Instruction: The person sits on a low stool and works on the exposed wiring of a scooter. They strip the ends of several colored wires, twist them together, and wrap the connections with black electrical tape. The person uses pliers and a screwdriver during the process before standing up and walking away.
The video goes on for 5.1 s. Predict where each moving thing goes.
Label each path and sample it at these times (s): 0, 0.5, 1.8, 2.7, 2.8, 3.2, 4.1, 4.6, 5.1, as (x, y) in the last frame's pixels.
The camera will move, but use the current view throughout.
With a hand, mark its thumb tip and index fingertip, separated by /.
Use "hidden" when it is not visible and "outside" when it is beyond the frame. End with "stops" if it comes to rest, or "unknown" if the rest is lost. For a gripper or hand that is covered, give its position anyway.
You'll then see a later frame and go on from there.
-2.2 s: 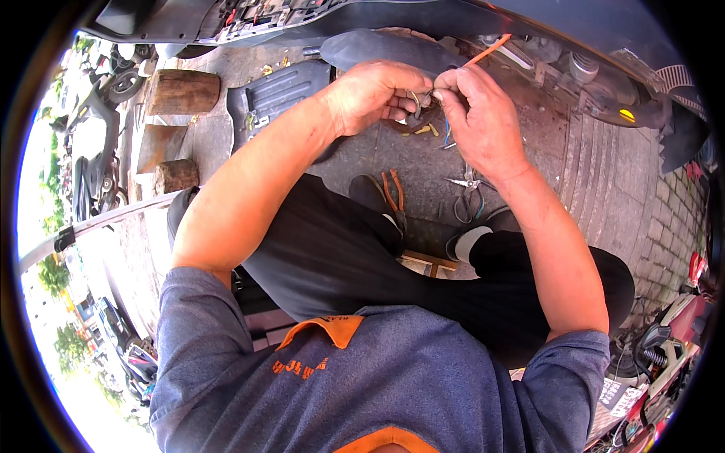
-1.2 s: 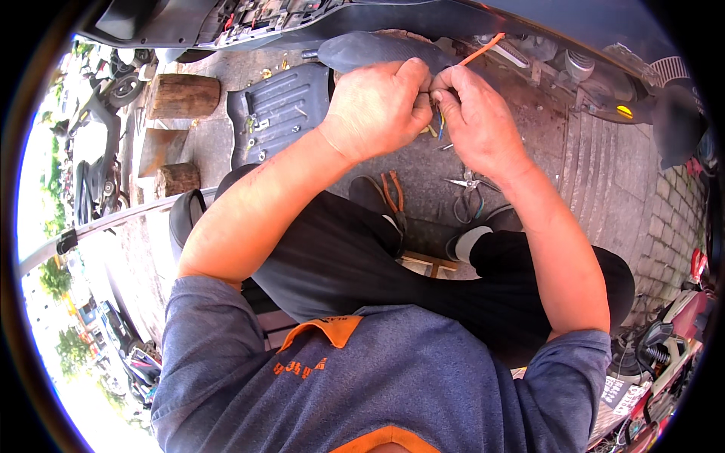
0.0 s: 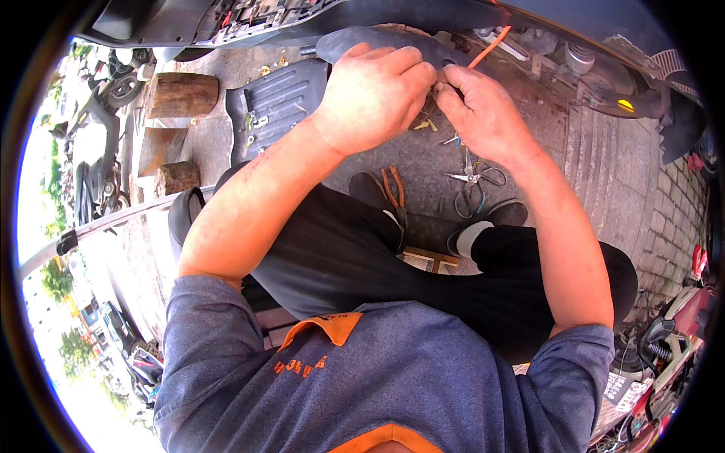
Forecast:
orange cable with colored wires: (485, 52) (483, 51) (476, 51) (468, 50) (470, 50) (467, 53) (475, 51) (473, 50) (467, 47)
left hand: (423, 88)/(422, 80) (422, 88)/(420, 80) (412, 51)/(427, 70) (435, 79)/(445, 72) (438, 79)/(448, 74) (440, 88)/(452, 94) (452, 101)/(453, 107) (450, 100)/(445, 108) (447, 87)/(448, 90)
right hand: (439, 92)/(444, 92) (437, 96)/(444, 94) (452, 99)/(448, 85) (464, 97)/(460, 87) (464, 88)/(462, 84) (474, 74)/(457, 75) (461, 91)/(450, 80) (455, 92)/(447, 87) (460, 82)/(456, 81)

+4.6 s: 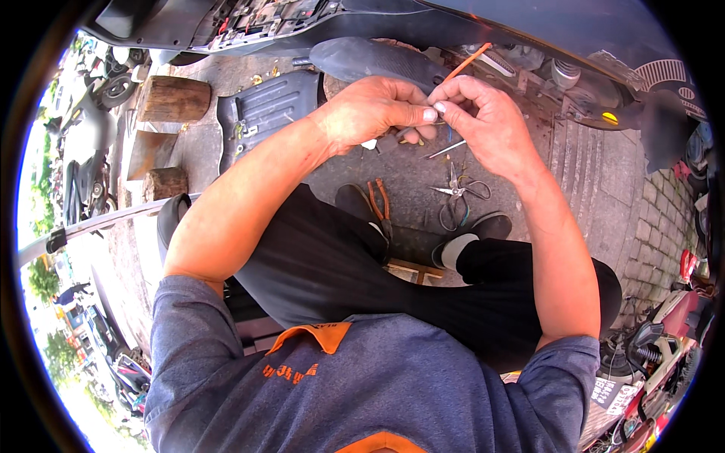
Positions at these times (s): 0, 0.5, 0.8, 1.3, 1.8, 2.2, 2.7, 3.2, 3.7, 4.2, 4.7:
white plastic connector with short wires: (369, 144) (379, 143) (398, 139) (428, 135) (434, 134) (426, 127) (422, 132) (415, 157) (406, 167) (385, 157) (385, 153)
left hand: (438, 114)/(433, 122) (435, 102)/(436, 104) (447, 104)/(441, 100) (447, 86)/(437, 79) (453, 100)/(449, 104) (446, 96)/(444, 99) (448, 97)/(449, 99) (451, 116)/(453, 118) (428, 97)/(432, 107) (434, 108)/(432, 112) (435, 99)/(432, 108)
right hand: (442, 107)/(436, 102) (447, 97)/(444, 96) (461, 95)/(458, 98) (473, 89)/(467, 90) (469, 90)/(463, 89) (469, 103)/(465, 99) (476, 112)/(477, 109) (472, 101)/(473, 109) (454, 104)/(447, 109) (463, 100)/(459, 102) (454, 110)/(452, 90)

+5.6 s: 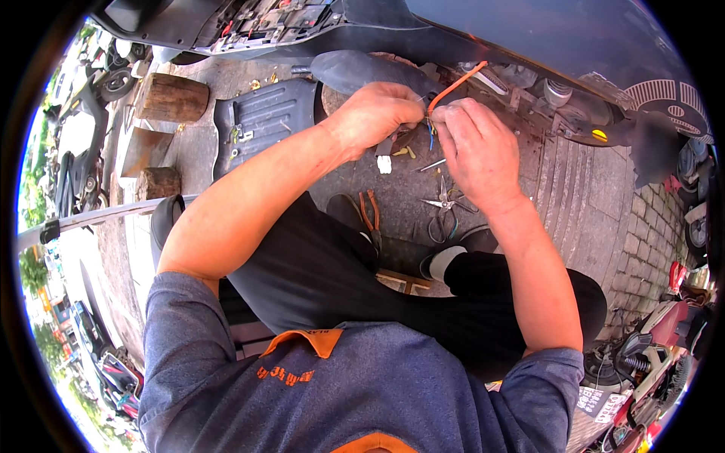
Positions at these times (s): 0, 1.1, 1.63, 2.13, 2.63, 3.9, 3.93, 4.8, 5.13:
white plastic connector with short wires: (384, 164) (395, 174) (403, 176) (398, 174) (397, 173) (397, 174) (398, 174) (405, 169) (403, 167)
right hand: (442, 128)/(443, 117) (449, 127)/(445, 117) (443, 125)/(452, 121) (447, 123)/(446, 117) (447, 125)/(454, 119) (448, 129)/(450, 120) (448, 128)/(450, 120) (457, 127)/(458, 115) (453, 127)/(455, 117)

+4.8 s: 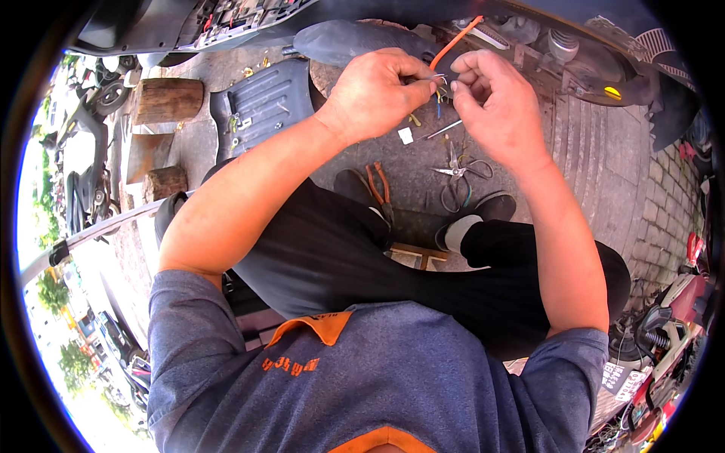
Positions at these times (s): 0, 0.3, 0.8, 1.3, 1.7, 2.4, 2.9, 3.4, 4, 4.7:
right hand: (458, 86)/(457, 73) (453, 86)/(454, 74) (456, 79)/(451, 89) (454, 87)/(455, 77) (456, 83)/(455, 79) (453, 87)/(453, 75) (455, 80)/(454, 64) (446, 85)/(452, 89) (452, 85)/(453, 76) (452, 86)/(451, 74)

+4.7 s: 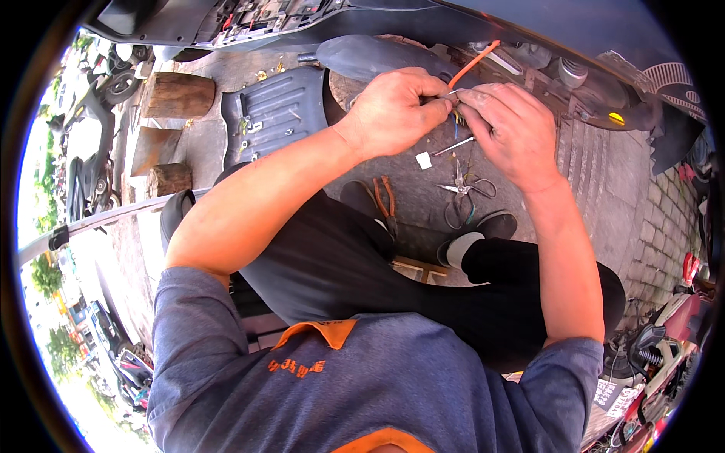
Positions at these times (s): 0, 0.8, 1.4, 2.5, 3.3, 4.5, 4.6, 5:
white plastic connector with short wires: (424, 161) (421, 161) (425, 160) (421, 159) (417, 153) (395, 152) (386, 148) (382, 152)
left hand: (446, 105)/(447, 103) (444, 108)/(454, 108) (448, 105)/(452, 108) (447, 108)/(446, 103) (447, 108)/(447, 104) (435, 84)/(442, 95) (430, 83)/(438, 91) (428, 90)/(433, 100)
right hand: (468, 109)/(467, 98) (464, 110)/(466, 99) (466, 105)/(470, 97) (465, 104)/(471, 101) (465, 104)/(469, 98) (444, 128)/(450, 122) (436, 141)/(440, 137) (428, 150)/(432, 145)

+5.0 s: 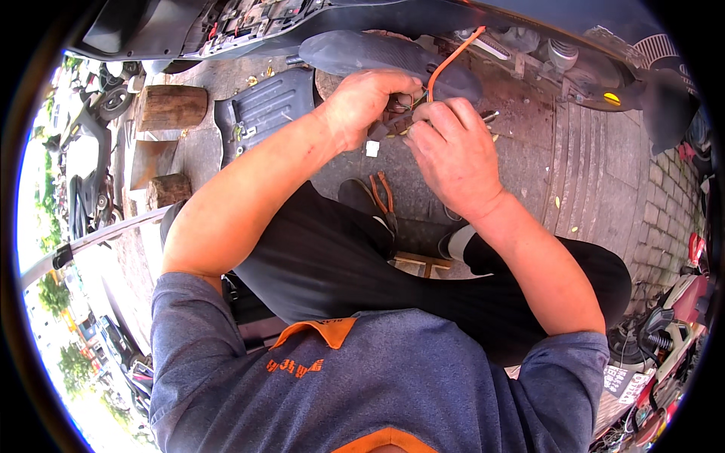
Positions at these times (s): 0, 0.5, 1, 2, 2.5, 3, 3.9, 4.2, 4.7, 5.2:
white plastic connector with short wires: (372, 148) (372, 149) (403, 148) (401, 136) (394, 128) (394, 128) hidden hidden hidden hidden
roll of black electrical tape: hidden hidden hidden hidden (354, 101) (356, 93) (449, 156) (464, 156) (493, 156) (484, 139)
left hand: (413, 82)/(419, 92) (420, 86)/(426, 95) (421, 83)/(426, 95) (425, 68)/(424, 92) (360, 112)/(345, 97) (354, 112)/(353, 95) (434, 183)/(446, 155) (449, 183)/(453, 162) (470, 185)/(474, 163) (469, 171)/(466, 152)
right hand: (418, 143)/(421, 137) (420, 140)/(425, 132) (429, 132)/(434, 124) (414, 158)/(415, 154) (394, 181)/(387, 172) (459, 195)/(466, 188) (483, 168)/(486, 153) (502, 163)/(504, 156) (510, 162)/(511, 157) (492, 149)/(496, 132)

